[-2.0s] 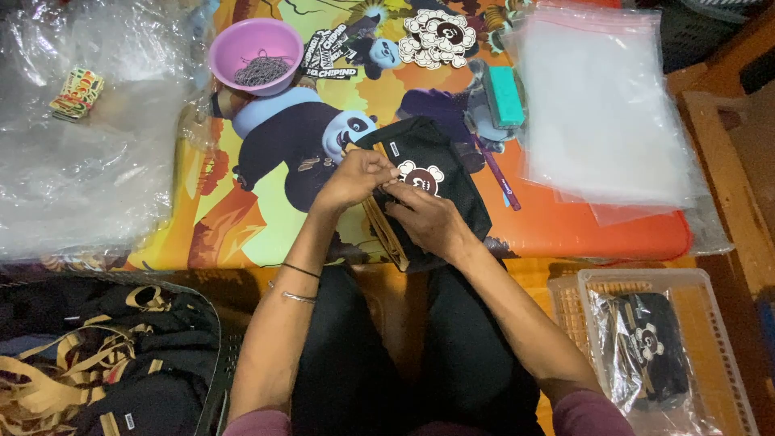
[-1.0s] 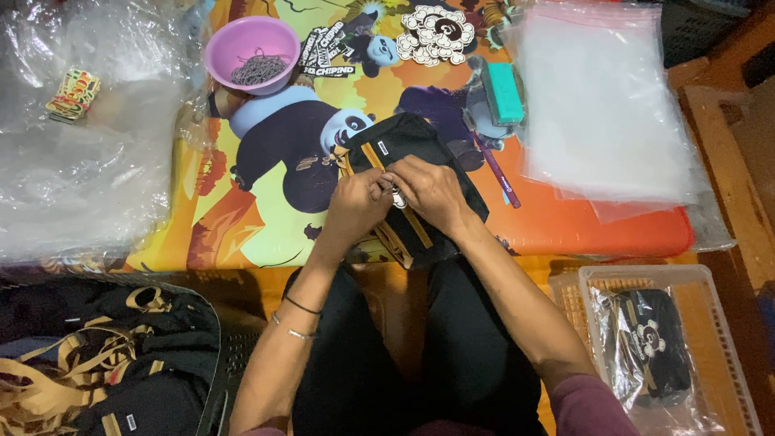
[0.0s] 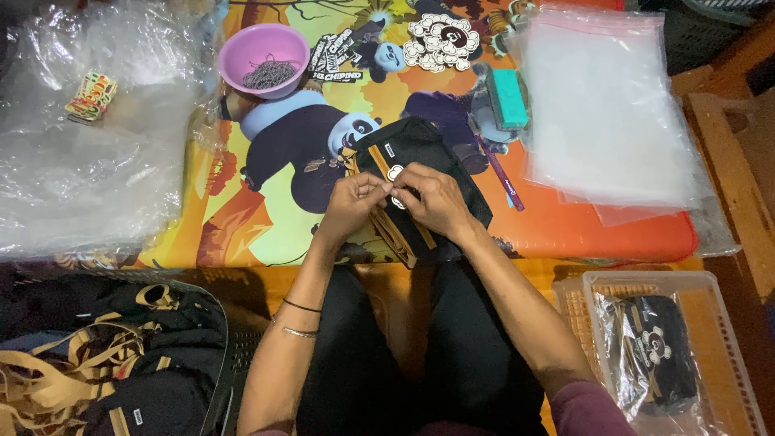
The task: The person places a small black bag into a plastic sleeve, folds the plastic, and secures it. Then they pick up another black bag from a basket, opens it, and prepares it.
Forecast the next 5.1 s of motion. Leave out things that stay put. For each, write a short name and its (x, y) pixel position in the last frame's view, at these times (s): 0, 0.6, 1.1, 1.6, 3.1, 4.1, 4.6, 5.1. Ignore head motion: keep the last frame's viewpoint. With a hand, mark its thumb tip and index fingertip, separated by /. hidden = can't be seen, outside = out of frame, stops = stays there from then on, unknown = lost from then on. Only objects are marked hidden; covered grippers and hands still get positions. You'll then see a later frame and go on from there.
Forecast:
bear-shaped hang tag: (398, 187) (409, 174) (414, 176) (422, 178) (429, 180) stops
left hand: (391, 188)/(391, 190) (375, 185)/(370, 181) (387, 201)/(376, 161) (398, 185)/(382, 165) (387, 198)/(385, 168) (388, 193)/(385, 167) (389, 197)/(384, 169) (422, 213)/(418, 178)
right hand: (396, 189)/(396, 190) (420, 196)/(427, 182) (420, 190)/(421, 162) (435, 205)/(422, 169) (430, 203)/(422, 168) (472, 157)/(480, 141) (490, 175)/(497, 171) (501, 127)/(521, 109)

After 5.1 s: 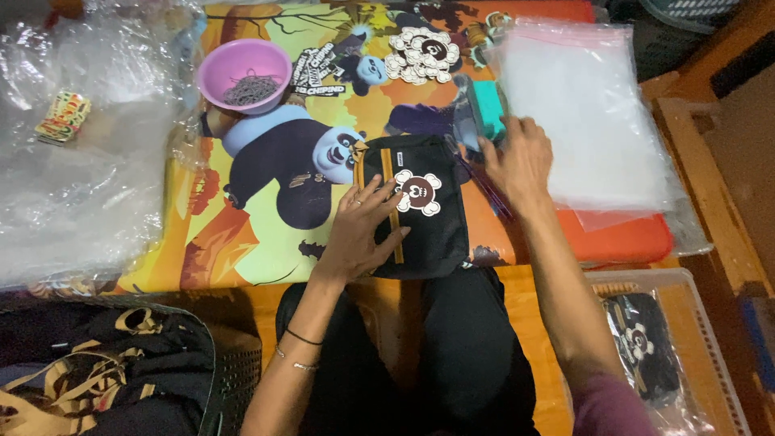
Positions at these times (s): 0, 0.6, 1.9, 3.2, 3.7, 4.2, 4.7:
black pouch with tan zippers: (414, 206) (414, 209) (414, 207) (411, 207) (414, 206) (415, 206) (398, 192)
bear-shaped hang tag: (417, 191) (417, 191) (413, 193) (411, 173) stops
teal rectangular block: (489, 109) (458, 127) (499, 156) stops
left hand: (409, 229)/(404, 193) (408, 237)/(403, 204) (405, 229)/(400, 200) (401, 225)/(395, 199) (382, 213)/(375, 186) (381, 213)/(377, 188) (370, 212)/(367, 192)
right hand: (483, 141)/(501, 123) (456, 162)/(471, 142) (421, 186)/(422, 176) (344, 92)/(341, 79) (401, 154)/(407, 135) (449, 227)/(465, 206) (441, 197)/(442, 188)

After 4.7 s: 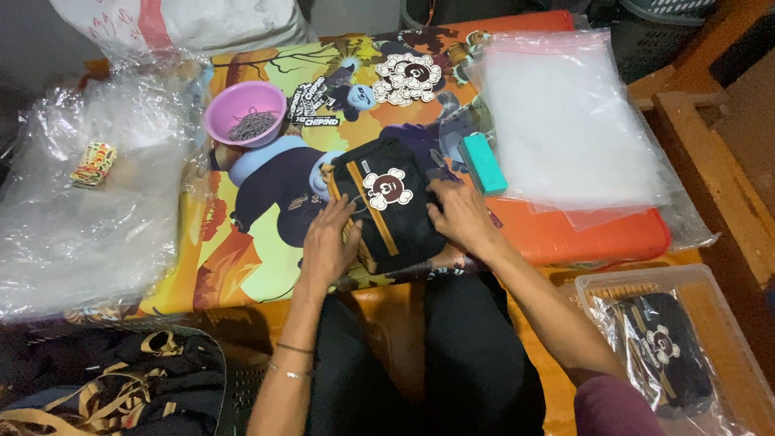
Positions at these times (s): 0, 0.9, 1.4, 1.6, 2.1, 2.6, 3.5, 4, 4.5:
clear plastic sleeve: hidden (568, 119) (559, 126) (586, 146) (529, 211) (375, 187) (400, 186) (393, 177) (396, 167)
left hand: (361, 224)/(358, 205) (354, 202)/(360, 187) (353, 202)/(359, 186) (354, 198)/(342, 167) (417, 231)/(410, 225) (291, 207)/(347, 197) (330, 192)/(326, 176) (330, 183)/(324, 168) (388, 250)/(385, 225)
right hand: (430, 206)/(431, 196) (561, 192)/(554, 188) (603, 142)/(593, 143) (668, 95)/(646, 79) (650, 69)/(662, 53) (391, 59)/(375, 47) (489, 205)/(492, 206) (463, 200)/(477, 205) (456, 207)/(469, 187)

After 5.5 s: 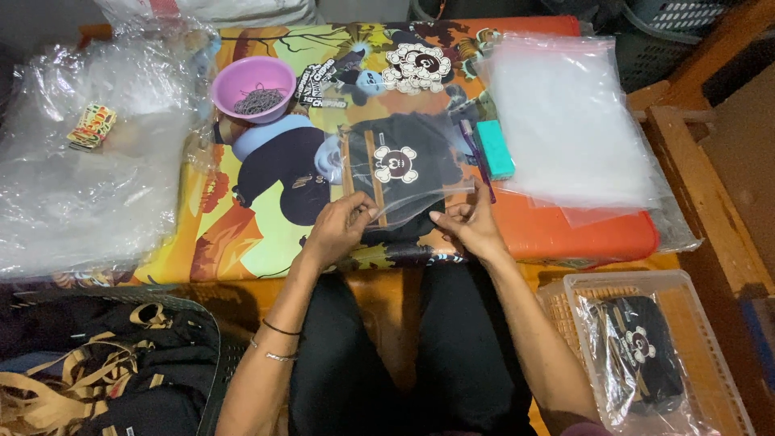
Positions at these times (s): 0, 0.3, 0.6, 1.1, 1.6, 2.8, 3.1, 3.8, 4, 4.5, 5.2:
black pouch with tan zippers: (397, 176) (400, 182) (416, 201) (414, 203) (436, 230) (518, 294) (502, 313) (460, 273) (453, 255) (437, 239) (430, 241)
bear-shaped hang tag: (395, 163) (395, 163) (395, 163) (395, 163) (429, 200) (526, 268) (525, 278) (469, 246) (461, 230) (446, 220) (420, 167)
clear plastic sleeve: (402, 148) (394, 142) (408, 154) (412, 146) (415, 149) (419, 153) (430, 155) (423, 152) (419, 151) stops
left hand: (376, 211)/(379, 211) (360, 206)/(372, 211) (377, 217)/(383, 199) (378, 213)/(378, 187) (360, 203)/(377, 191) (361, 213)/(381, 183) (378, 216)/(399, 185) (374, 234)/(394, 201) (384, 234)/(404, 205) (374, 248)/(405, 215) (380, 244)/(406, 220)
right hand: (433, 216)/(471, 184) (434, 222)/(465, 184) (452, 228)/(473, 195) (426, 186)/(437, 177) (449, 217)/(451, 202) (533, 278)/(531, 246) (532, 289)/(529, 251) (477, 251)/(469, 222) (462, 238)/(464, 212) (452, 219)/(482, 188) (465, 246)/(486, 244)

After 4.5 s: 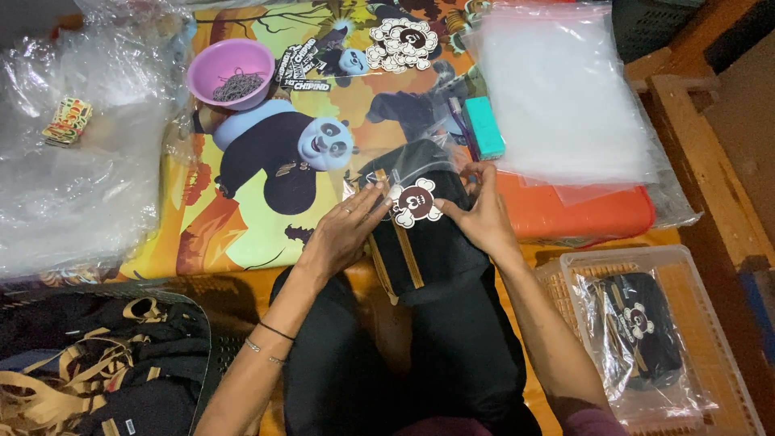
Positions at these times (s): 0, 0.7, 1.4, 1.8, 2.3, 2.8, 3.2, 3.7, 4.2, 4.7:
black pouch with tan zippers: (424, 222) (418, 224) (412, 219) (401, 172) (396, 163) (387, 151) (388, 153) (387, 140) (391, 131) (380, 132)
bear-shaped hang tag: (415, 202) (381, 109) stops
clear plastic sleeve: (406, 131) (401, 132) (395, 129) (396, 124) (389, 136) (383, 142) (384, 150) (392, 148) (389, 145) (380, 149)
left hand: (363, 233)/(391, 198) (368, 229)/(393, 203) (350, 210)/(393, 186) (356, 202)/(392, 172) (345, 199)/(332, 167) (344, 210)/(338, 177) (352, 230)/(347, 183) (353, 237)/(351, 169) (323, 227)/(313, 167) (327, 224)/(316, 173)
right hand: (439, 201)/(470, 167) (452, 229)/(474, 226) (423, 280)/(418, 282) (410, 215)/(415, 194) (413, 217)/(414, 199) (400, 208)/(403, 193) (400, 196)/(401, 185) (393, 190)/(397, 185) (390, 178)/(395, 181) (366, 227)/(350, 230)

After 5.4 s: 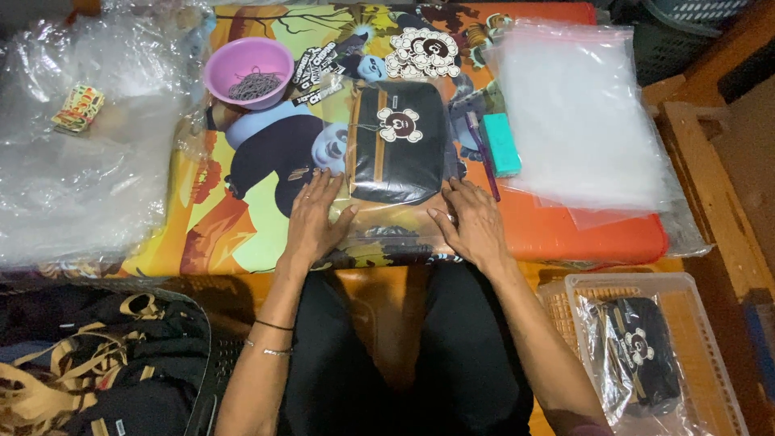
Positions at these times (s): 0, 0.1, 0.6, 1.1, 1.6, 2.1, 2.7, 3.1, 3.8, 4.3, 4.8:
left hand: (361, 209)/(341, 173) (365, 204)/(334, 168) (357, 165)/(344, 141) (354, 198)/(341, 170) (355, 203)/(345, 180) (355, 208)/(342, 175) (350, 190)/(336, 162) (366, 176)/(340, 128) (371, 179)/(353, 149) (364, 166)/(345, 143) (363, 165)/(347, 144)
right hand: (428, 211)/(442, 192) (428, 207)/(443, 187) (422, 177)/(432, 157) (437, 197)/(447, 176) (443, 191)/(453, 189) (449, 217)/(447, 204) (449, 221)/(448, 206) (448, 217)/(451, 206) (344, 63)/(326, 49) (339, 78)/(324, 65) (341, 79)/(324, 61)

